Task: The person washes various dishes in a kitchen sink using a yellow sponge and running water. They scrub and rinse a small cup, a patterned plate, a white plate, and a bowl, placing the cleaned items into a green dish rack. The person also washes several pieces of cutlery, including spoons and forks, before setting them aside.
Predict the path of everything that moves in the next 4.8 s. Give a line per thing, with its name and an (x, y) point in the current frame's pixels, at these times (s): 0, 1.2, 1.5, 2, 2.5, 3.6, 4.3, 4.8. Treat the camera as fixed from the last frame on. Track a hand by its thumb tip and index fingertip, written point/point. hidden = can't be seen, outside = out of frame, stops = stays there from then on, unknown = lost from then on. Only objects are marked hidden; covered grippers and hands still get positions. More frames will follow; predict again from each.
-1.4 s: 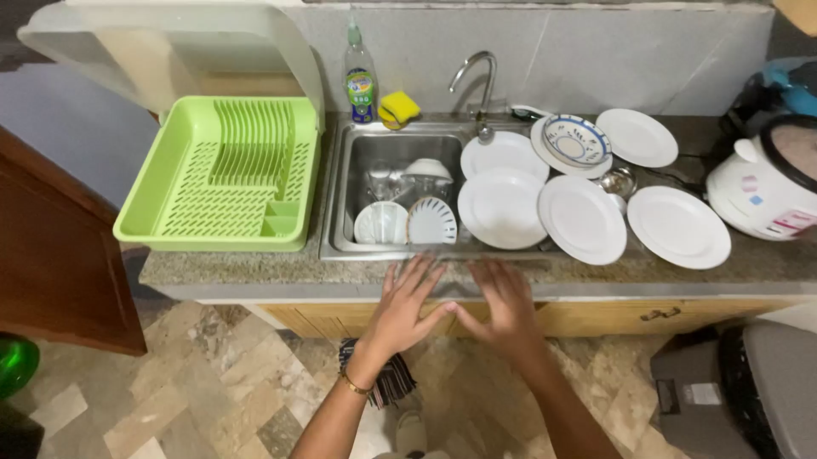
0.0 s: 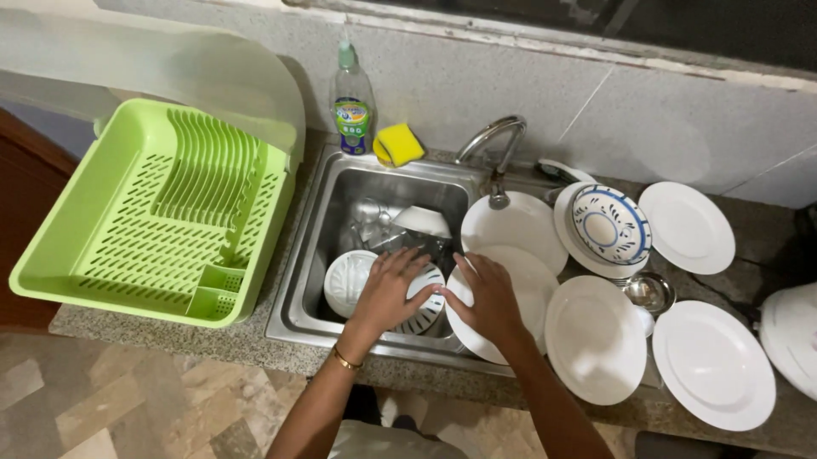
left hand: (437, 285)/(430, 256) (447, 205)/(448, 201) (457, 184)/(467, 187) (464, 179)/(474, 181) (466, 178)/(477, 181) (455, 178)/(461, 199) (449, 180)/(446, 189) (436, 172)/(433, 179)
right hand: (441, 293)/(453, 253) (494, 202)/(513, 207) (495, 201)/(512, 205) (494, 196)/(508, 198) (497, 197)/(510, 206) (500, 198)/(517, 202) (447, 171)/(435, 186) (456, 181)/(450, 194)

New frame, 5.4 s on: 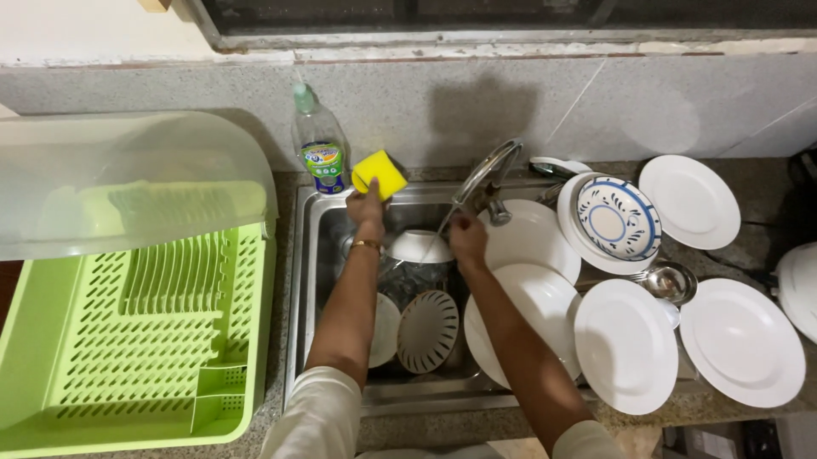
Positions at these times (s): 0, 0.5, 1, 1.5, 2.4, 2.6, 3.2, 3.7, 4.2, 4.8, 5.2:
yellow sponge with green scouring side: (380, 173) (411, 188) (450, 227) (437, 232) (419, 213) (414, 203) (411, 186) (444, 172) (450, 171) (439, 171) (443, 167)
small round tub of dish paste: (361, 185) (394, 193) (432, 225) (420, 230) (405, 214) (400, 203) (393, 185) (382, 179) (373, 188) (382, 203) (385, 214)
round yellow lid: (363, 177) (393, 184) (435, 215) (423, 219) (408, 201) (404, 190) (396, 180) (389, 178) (380, 189) (389, 198) (394, 209)
chrome faucet handle: (499, 213) (505, 213) (505, 215) (500, 213) (496, 196) stops
left hand: (372, 177)/(359, 192) (399, 195)/(392, 201) (430, 227)/(426, 232) (422, 231)/(419, 236) (408, 214)/(407, 220) (402, 206)/(400, 211) (395, 192)/(388, 203) (378, 179)/(378, 190) (357, 177)/(378, 182) (365, 192)/(389, 192) (376, 201)/(401, 205)
right hand: (456, 216)/(455, 217) (497, 204)/(503, 216) (498, 205)/(502, 216) (490, 202)/(504, 210) (433, 203)/(438, 206) (413, 198)/(435, 192) (419, 185)/(425, 187) (447, 176)/(455, 177) (435, 183)/(456, 174) (429, 194)/(432, 188) (385, 230)/(389, 198)

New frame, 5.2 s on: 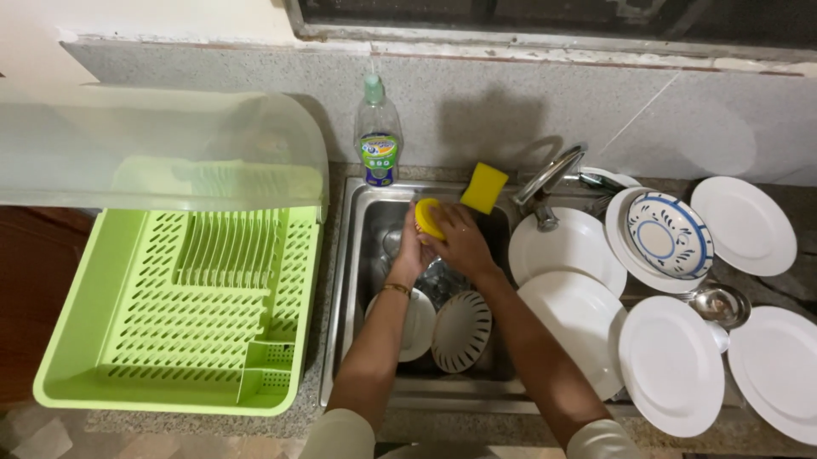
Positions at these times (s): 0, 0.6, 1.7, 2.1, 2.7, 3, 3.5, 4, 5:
yellow sponge with green scouring side: (484, 187) (484, 187) (484, 187) (484, 187) (484, 187) (499, 175) (489, 186) (491, 172) (401, 165)
small round tub of dish paste: (426, 223) (425, 217) (427, 218) (416, 208) (428, 180) (424, 174) (422, 173) (422, 170) (415, 174)
round yellow lid: (431, 217) (430, 211) (461, 206) (462, 199) (463, 171) stops
left hand: (410, 205)/(434, 212) (405, 200)/(431, 208) (388, 205)/(423, 208) (387, 195)/(405, 204) (422, 179)/(417, 190) (416, 176)/(415, 187) (414, 184)/(406, 186) (407, 180)/(403, 177) (411, 199)/(406, 182)
right hand: (421, 237)/(427, 206) (425, 229)/(431, 209) (476, 196)/(472, 197) (482, 197)/(477, 202) (479, 181)/(476, 179) (490, 185)/(496, 183) (487, 194)/(502, 200) (489, 183)/(508, 187) (416, 178)/(412, 170)

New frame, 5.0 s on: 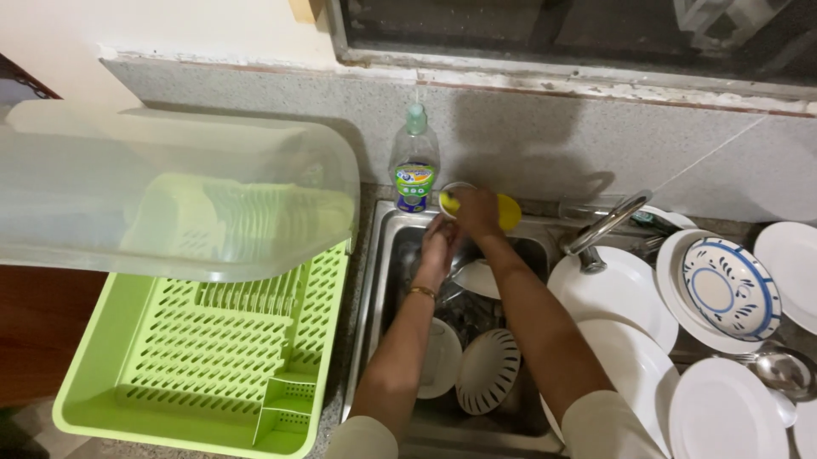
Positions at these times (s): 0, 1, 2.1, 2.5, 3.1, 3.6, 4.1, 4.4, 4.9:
yellow sponge with green scouring side: (454, 203) (536, 245) (570, 281) (571, 287) (579, 292) (574, 295) (574, 298) (560, 291) (555, 296)
small round tub of dish paste: (453, 200) (473, 197) stops
chrome faucet handle: (591, 260) (591, 260) (613, 251) (610, 255) (614, 258) (620, 260) (620, 259) (628, 263) (621, 265)
left hand: (450, 228)/(446, 210) (486, 218)/(485, 219) (558, 266)/(534, 243) (556, 272)/(533, 248) (562, 274)/(543, 251) (553, 279)/(541, 254) (552, 284)/(544, 258) (538, 269)/(525, 255) (535, 265)/(521, 256)
right hand: (457, 207)/(453, 198) (534, 241)/(529, 235) (592, 242)/(606, 240) (587, 250)/(601, 249) (597, 246)/(590, 262) (598, 244)/(594, 258) (592, 246)/(609, 248) (592, 252)/(624, 243) (598, 248)/(610, 251)

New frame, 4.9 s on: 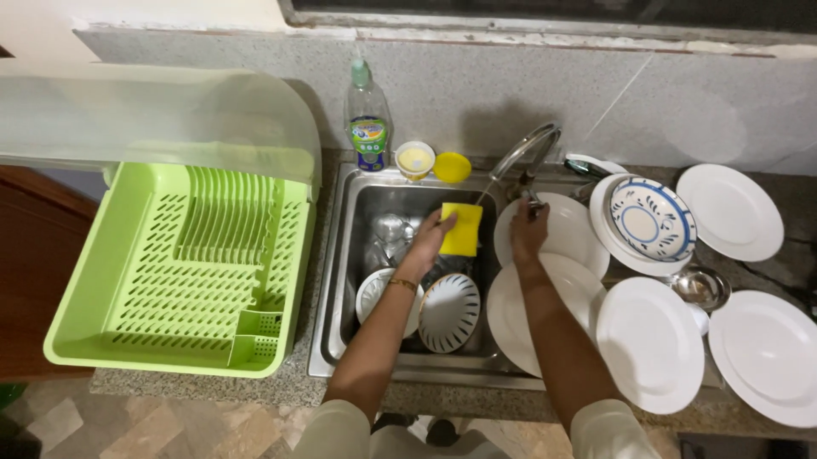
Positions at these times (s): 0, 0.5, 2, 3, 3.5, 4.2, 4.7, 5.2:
yellow sponge with green scouring side: (461, 229) (457, 223) (467, 235) (453, 206) (466, 208) (443, 208) (465, 210) (457, 227)
small white plate with dark radial dashes: (449, 312) (449, 312) (450, 273) (471, 235) (463, 233) (468, 235) (463, 244) (447, 239)
left hand: (456, 211)/(450, 207) (449, 209)/(447, 207) (430, 251)/(430, 253) (420, 216)/(429, 218) (414, 215)/(428, 217) (420, 214)/(430, 215) (416, 219)/(426, 219) (401, 218)/(407, 216)
right hand: (524, 197)/(538, 201) (492, 211)/(491, 212) (477, 215)/(468, 224) (438, 215)/(449, 190) (457, 216)/(469, 194) (436, 216)/(449, 193) (451, 220)/(471, 196) (451, 237)/(457, 213)

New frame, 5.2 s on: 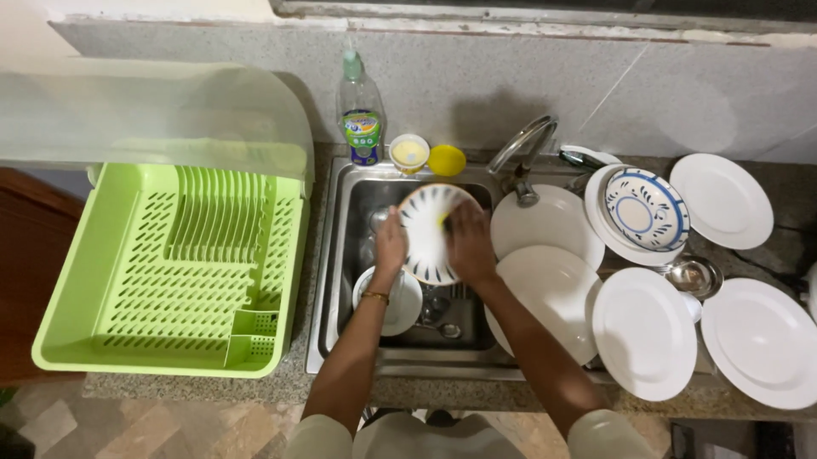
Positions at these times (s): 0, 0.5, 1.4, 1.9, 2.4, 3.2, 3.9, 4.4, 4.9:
yellow sponge with green scouring side: (451, 222) (409, 257) (455, 214) (480, 202) (427, 242) (414, 220) (481, 206) (456, 160) (459, 153)
small white plate with dark radial dashes: (440, 233) (425, 220) (426, 215) (433, 224) (433, 216) (428, 218) (441, 233) (448, 274) (454, 273)
left hand: (394, 213)/(400, 210) (371, 208)/(390, 213) (381, 208)/(385, 203) (405, 211)/(395, 218) (415, 207)/(420, 209) (419, 252)/(413, 236) (437, 267)/(433, 262) (441, 304)/(448, 301) (445, 306)/(449, 304)
right hand: (445, 232)/(450, 208) (403, 272)/(399, 249) (447, 225)/(460, 199) (460, 227)/(470, 207) (435, 251)/(411, 236) (407, 235)/(400, 218) (472, 208)/(488, 205) (452, 167)/(467, 163) (450, 160)/(464, 144)

